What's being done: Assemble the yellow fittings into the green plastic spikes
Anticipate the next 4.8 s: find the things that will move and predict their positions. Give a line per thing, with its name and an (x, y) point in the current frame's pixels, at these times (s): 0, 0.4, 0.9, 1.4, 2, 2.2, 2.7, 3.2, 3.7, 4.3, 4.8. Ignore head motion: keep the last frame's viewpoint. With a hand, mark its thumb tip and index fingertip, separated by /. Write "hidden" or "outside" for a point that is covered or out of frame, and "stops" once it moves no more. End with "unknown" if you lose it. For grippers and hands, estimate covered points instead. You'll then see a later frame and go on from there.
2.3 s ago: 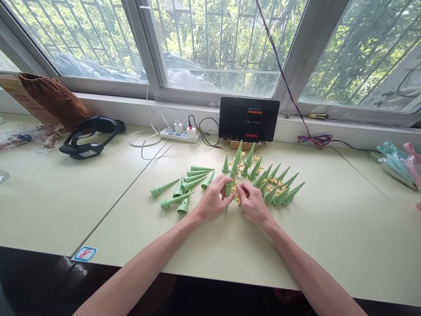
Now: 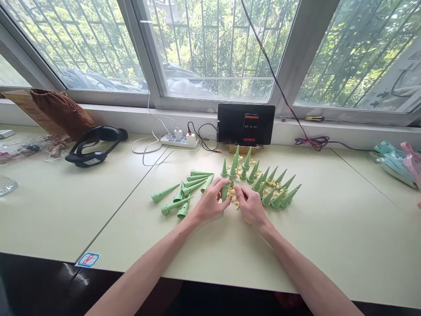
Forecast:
green plastic spike: (224, 195) (223, 192) (225, 195) (226, 195) (223, 187) (222, 182) (221, 182) (217, 181) stops
yellow fitting: (232, 189) (227, 187) (226, 189) (226, 191) (219, 181) (220, 177) hidden hidden hidden hidden hidden
green plastic spike: (199, 174) (199, 174) (199, 174) (199, 174) (199, 174) (199, 174) (199, 174) (199, 174) (201, 174) (199, 171) (220, 175)
left hand: (230, 197)/(233, 185) (229, 191)/(228, 181) (222, 195)/(223, 184) (221, 195)/(227, 186) (216, 180)/(221, 176) (217, 176)/(222, 172) (221, 177)/(222, 175) (197, 171)/(200, 173) (196, 174)/(198, 178) (195, 170)/(197, 173) (211, 180)/(217, 182)
right hand: (236, 186)/(243, 201) (231, 190)/(235, 205) (231, 191)/(231, 205) (229, 192)/(234, 207) (226, 196)/(237, 207) (225, 197)/(237, 207) (224, 200)/(236, 209) (223, 201)/(237, 209) (224, 200)/(237, 209) (223, 201)/(237, 210) (240, 188)/(236, 181)

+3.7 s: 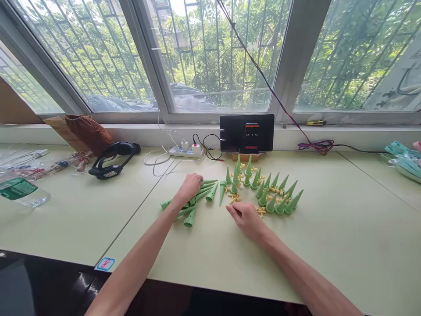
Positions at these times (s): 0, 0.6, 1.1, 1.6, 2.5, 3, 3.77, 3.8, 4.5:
green plastic spike: (206, 182) (204, 179) (217, 182) (215, 202) (219, 198) (219, 200) (207, 206) stops
left hand: (202, 182)/(204, 185) (201, 178)/(203, 181) (215, 187)/(221, 189) (221, 191)/(226, 203) (225, 191)/(227, 194) (227, 192)/(227, 194) (220, 189)/(222, 196) stops
right hand: (228, 206)/(242, 216) (228, 208)/(242, 217) (243, 194)/(239, 188) (231, 206)/(231, 212) (231, 205)/(232, 212) (232, 205)/(234, 215) (252, 213)/(251, 218) (256, 214)/(255, 218) (257, 224)/(257, 219)

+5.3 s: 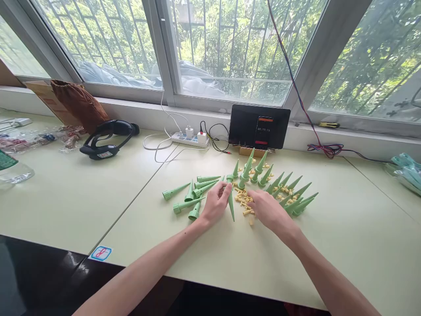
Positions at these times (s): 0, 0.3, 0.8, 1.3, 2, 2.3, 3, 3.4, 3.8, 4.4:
yellow fitting: hidden hidden hidden hidden hidden (238, 210) (236, 198) (243, 191) stops
right hand: (251, 202)/(253, 207) (244, 221)/(249, 220) (245, 199)/(246, 207) (241, 207)/(240, 206) (246, 211)/(244, 217) (244, 213)/(240, 217) (243, 200)/(235, 202) (249, 194)/(243, 193) stops

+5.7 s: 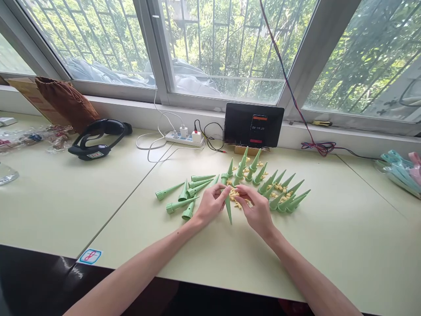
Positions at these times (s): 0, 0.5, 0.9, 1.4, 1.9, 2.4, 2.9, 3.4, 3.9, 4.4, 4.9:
left hand: (233, 188)/(230, 194) (233, 191)/(231, 195) (233, 191)/(232, 192) (234, 193)/(235, 193) (234, 191)/(235, 192) (231, 186)/(229, 189) (233, 190)/(235, 188) (237, 198)/(237, 190) (237, 195)/(236, 188) (234, 190)/(232, 187) (235, 192)/(233, 187)
right hand: (238, 196)/(235, 188) (237, 196)/(234, 192) (234, 199)/(231, 192) (235, 199)/(234, 195) (237, 196)/(234, 197) (233, 198)/(233, 197) (235, 196)/(234, 199) (242, 193)/(243, 205) (241, 192)/(240, 200) (237, 196)/(232, 192) (237, 197)/(233, 200)

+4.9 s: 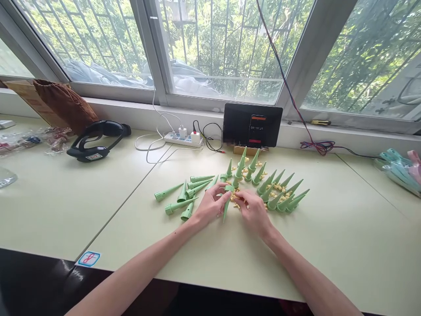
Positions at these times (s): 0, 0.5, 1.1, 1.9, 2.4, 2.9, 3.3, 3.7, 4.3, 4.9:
left hand: (234, 193)/(232, 188) (233, 194)/(234, 187) (234, 193)/(234, 188) (233, 192)/(231, 192) (238, 200)/(237, 192) (235, 193)/(233, 188) (233, 191)/(231, 189) (235, 193)/(231, 189) (235, 194)/(234, 188) (230, 187)/(229, 188)
right hand: (236, 197)/(232, 200) (237, 196)/(235, 203) (238, 194)/(236, 204) (236, 196)/(235, 203) (241, 193)/(240, 200) (239, 193)/(236, 192) (238, 195)/(233, 193) (237, 196)/(235, 201) (238, 194)/(240, 206) (234, 198)/(229, 193)

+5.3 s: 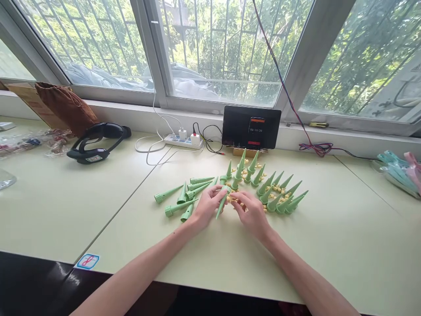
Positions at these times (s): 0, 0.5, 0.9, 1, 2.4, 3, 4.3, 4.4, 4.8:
left hand: (229, 188)/(230, 193) (231, 189)/(231, 193) (231, 190)/(230, 193) (231, 190)/(230, 193) (231, 191)/(231, 191) (228, 187)/(228, 192) (231, 193)/(229, 192) (232, 194)/(229, 192) (232, 198)/(231, 194)
right hand: (234, 200)/(228, 198) (234, 201)/(228, 202) (235, 201)/(230, 203) (236, 201)/(230, 204) (235, 196)/(234, 203) (236, 198)/(230, 193) (236, 197)/(234, 200) (236, 197)/(234, 202) (234, 197)/(238, 207)

